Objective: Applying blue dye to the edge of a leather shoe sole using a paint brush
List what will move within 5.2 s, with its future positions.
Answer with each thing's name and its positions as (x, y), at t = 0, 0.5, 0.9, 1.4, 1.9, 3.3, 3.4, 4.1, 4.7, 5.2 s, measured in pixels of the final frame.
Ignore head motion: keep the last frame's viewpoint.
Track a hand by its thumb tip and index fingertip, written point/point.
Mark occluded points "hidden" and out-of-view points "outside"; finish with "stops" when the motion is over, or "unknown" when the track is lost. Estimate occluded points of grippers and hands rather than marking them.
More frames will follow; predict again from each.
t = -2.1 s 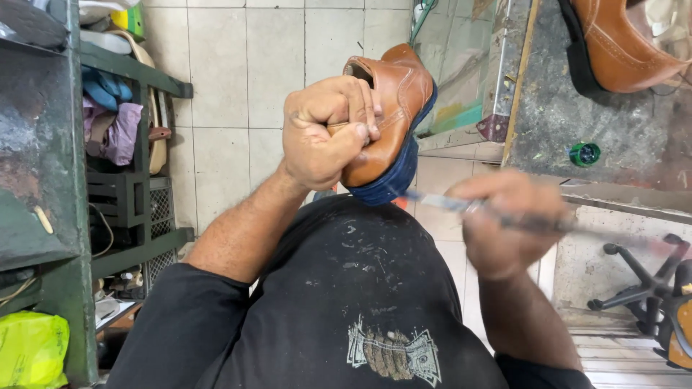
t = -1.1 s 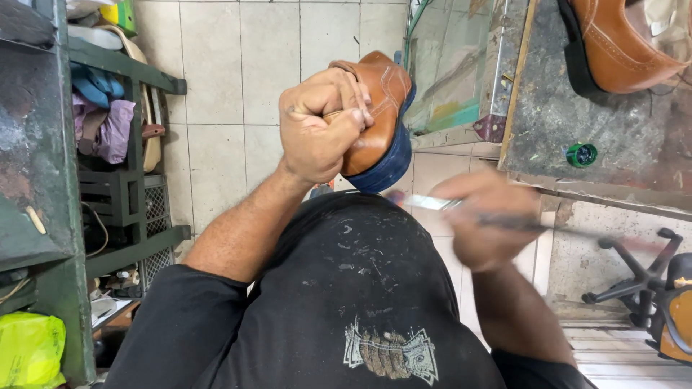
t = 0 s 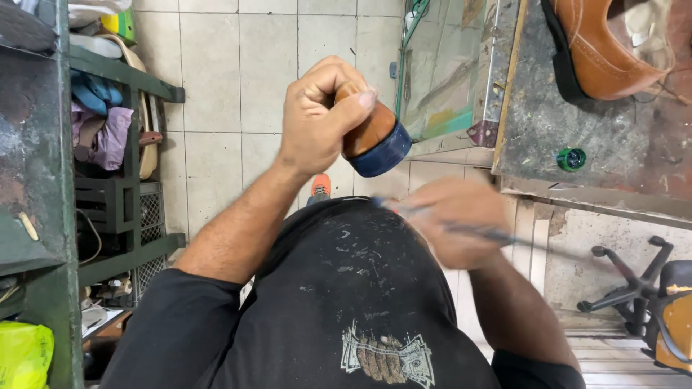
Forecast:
brown leather shoe with blue sole edge: (373, 132) (383, 119) (392, 116) (375, 131) (397, 129) (503, 96) (502, 94) (495, 110) (508, 121) (497, 114)
paint brush with pink-tipped handle: (487, 232) (551, 188) (499, 230) (485, 237) (565, 216) (668, 39) (678, 37) outside (683, 180) outside
brown leather shoe with black sole: (603, 49) (603, 49) (603, 49) (603, 49) (603, 49) (642, 36) (637, 35) (664, 51) stops
left hand: (368, 95)/(349, 113) (374, 111)/(373, 100) (390, 102)/(376, 106) (425, 59)/(370, 76) (470, 30)/(417, 45) outside outside (519, 72)/(509, 63) (529, 105)/(508, 79) (495, 96)/(464, 101)
right hand: (414, 207)/(426, 212) (458, 165)/(464, 179) (438, 186)/(439, 183) (445, 165)/(441, 175) (491, 148)/(490, 167) (629, 62)/(676, 48) (642, 55)/(688, 36) outside (616, 168)/(621, 170) (622, 161)/(637, 161)

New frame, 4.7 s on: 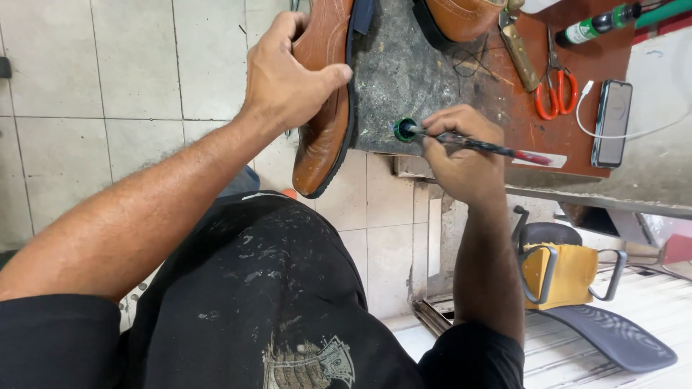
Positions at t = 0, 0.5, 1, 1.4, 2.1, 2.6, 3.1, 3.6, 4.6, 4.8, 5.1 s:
brown leather shoe with blue sole edge: (328, 86) (319, 80) (332, 108) (341, 138) (355, 159) (355, 158) (355, 156) (326, 136) (326, 112) (326, 109) (317, 116)
paint brush with pink-tipped handle: (478, 145) (493, 136) (472, 224) (470, 233) (488, 231) (510, 234) (467, 272) (405, 311) (430, 230) (415, 245) (481, 228)
left hand: (343, 68)/(320, 38) (318, 59)/(277, 61) (331, 84)/(279, 83) (346, 109)/(290, 106) (356, 146)/(303, 144) (359, 157)/(315, 154) (355, 140)/(304, 138) (341, 89)/(297, 101) unknown
right hand: (430, 136)/(431, 137) (436, 129)/(443, 128) (407, 208)/(430, 205) (404, 220)/(420, 218) (422, 202)/(441, 206) (439, 201)/(457, 203) (397, 250)/(406, 259) (349, 289)/(344, 307) (381, 219)/(387, 227) (372, 233)/(378, 241) (440, 216)/(454, 215)

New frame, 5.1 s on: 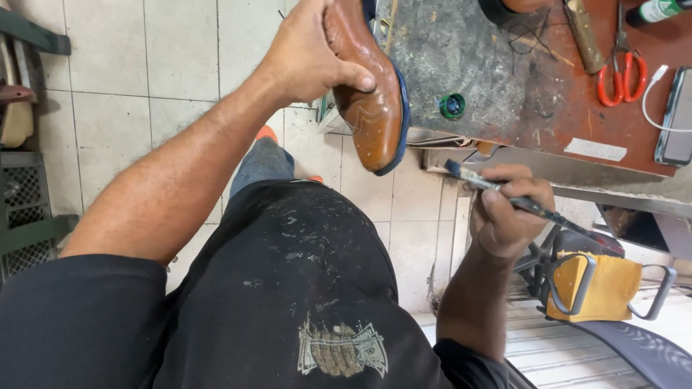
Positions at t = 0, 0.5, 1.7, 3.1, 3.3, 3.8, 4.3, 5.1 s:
brown leather shoe with blue sole edge: (365, 81) (365, 81) (367, 79) (348, 77) (329, 78) (272, 35) (328, 37) (350, 84)
paint brush with pink-tipped handle: (532, 207) (523, 143) (542, 175) (504, 202) (530, 136) (470, 89) (534, 155) (545, 147)
left hand: (373, 82)/(352, 11) (376, 78)/(318, 33) (380, 75)/(321, 30) (333, 80)/(281, 51) (320, 91)/(260, 60) (258, 61)/(184, 6) (304, 58)/outside (346, 77)/(323, 55)
right hand: (486, 193)/(503, 193) (466, 133)/(486, 130) (475, 155)/(485, 168) (425, 194)/(436, 200) (446, 126)/(467, 137) (392, 94)/(408, 102) (495, 120)/(494, 124) (493, 130)/(507, 127)

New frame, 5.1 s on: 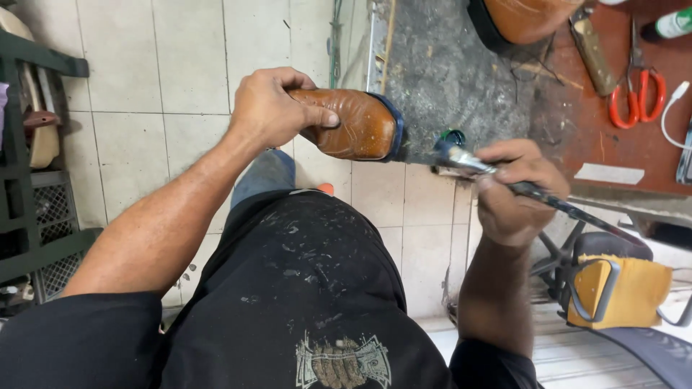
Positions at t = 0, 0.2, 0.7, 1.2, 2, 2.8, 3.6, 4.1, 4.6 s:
brown leather shoe with blue sole edge: (344, 122) (347, 122) (347, 121) (344, 128) (318, 147) stops
paint brush with pink-tipped handle: (541, 194) (515, 175) (496, 199) (538, 231) (525, 165) (496, 205) (406, 260) (501, 213) (539, 144)
left hand: (338, 118)/(315, 95) (338, 118)/(314, 93) (333, 126)/(313, 96) (319, 136)/(302, 114) (315, 140)/(275, 116) stops
right hand: (487, 173)/(500, 173) (455, 159)/(470, 160) (441, 188)/(446, 199) (487, 217)/(508, 220) (475, 141)/(493, 145) (446, 171)/(448, 187) (377, 221)/(377, 233) (452, 169)/(456, 187) (479, 124)/(493, 130)

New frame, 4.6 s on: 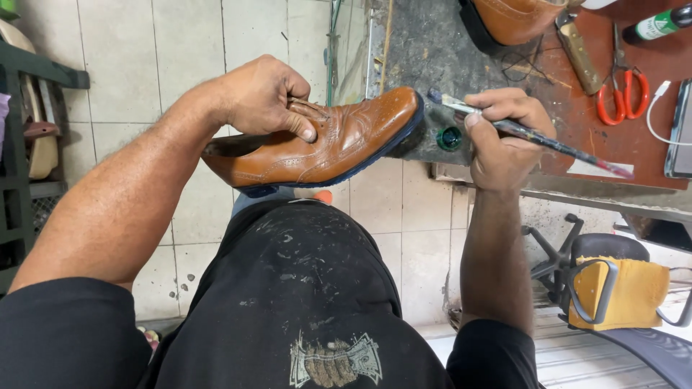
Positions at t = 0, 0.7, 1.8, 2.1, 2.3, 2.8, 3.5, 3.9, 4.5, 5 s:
brown leather shoe with blue sole edge: (319, 146) (323, 141) (338, 136) (328, 139) (326, 133) (288, 119) (150, 87) (111, 83) outside outside
paint brush with pink-tipped handle: (528, 134) (536, 104) (528, 199) (493, 219) (439, 271) (415, 214) (192, 152) (159, 115) outside outside
left hand: (315, 140)/(276, 115) (313, 141)/(275, 113) (336, 116)/(300, 116) (331, 102)/(290, 110) (324, 98)/(295, 102) (276, 71)/(278, 48) (132, 32)/(131, 37) (87, 27)/(70, 39) outside outside
right hand: (471, 117)/(484, 122) (463, 105)/(479, 101) (453, 169)/(461, 183) (414, 193)/(430, 199) (367, 234)/(375, 244) (346, 193)/(354, 200) (162, 132)/(156, 146) (138, 153)/(136, 152) (132, 14)/(117, 2) outside

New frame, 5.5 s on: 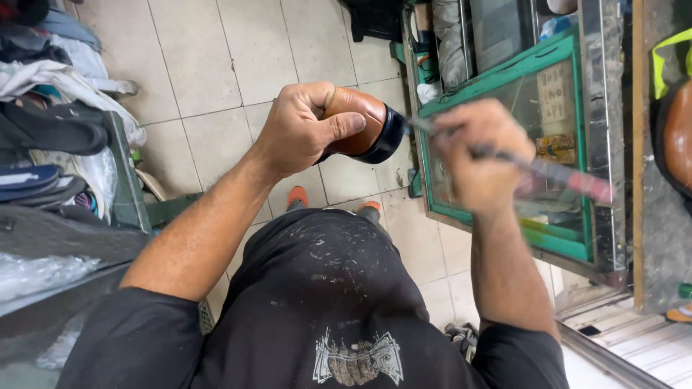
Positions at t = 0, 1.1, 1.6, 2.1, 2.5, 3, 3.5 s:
brown leather shoe with blue sole edge: (359, 124) (457, 112) (437, 97) (383, 99) (360, 53) outside outside
paint brush with pink-tipped handle: (503, 159) (576, 145) (675, 168) (612, 107) (522, 101) outside outside
left hand: (376, 120)/(373, 117) (443, 184)/(394, 169) (449, 104)/(459, 58) (419, 60)/(435, 25) outside outside outside
right hand: (435, 147)/(443, 148) (495, 153)/(518, 163) (597, 141)/(623, 147) (529, 75)/(537, 101) (473, 51)/(467, 82) outside outside

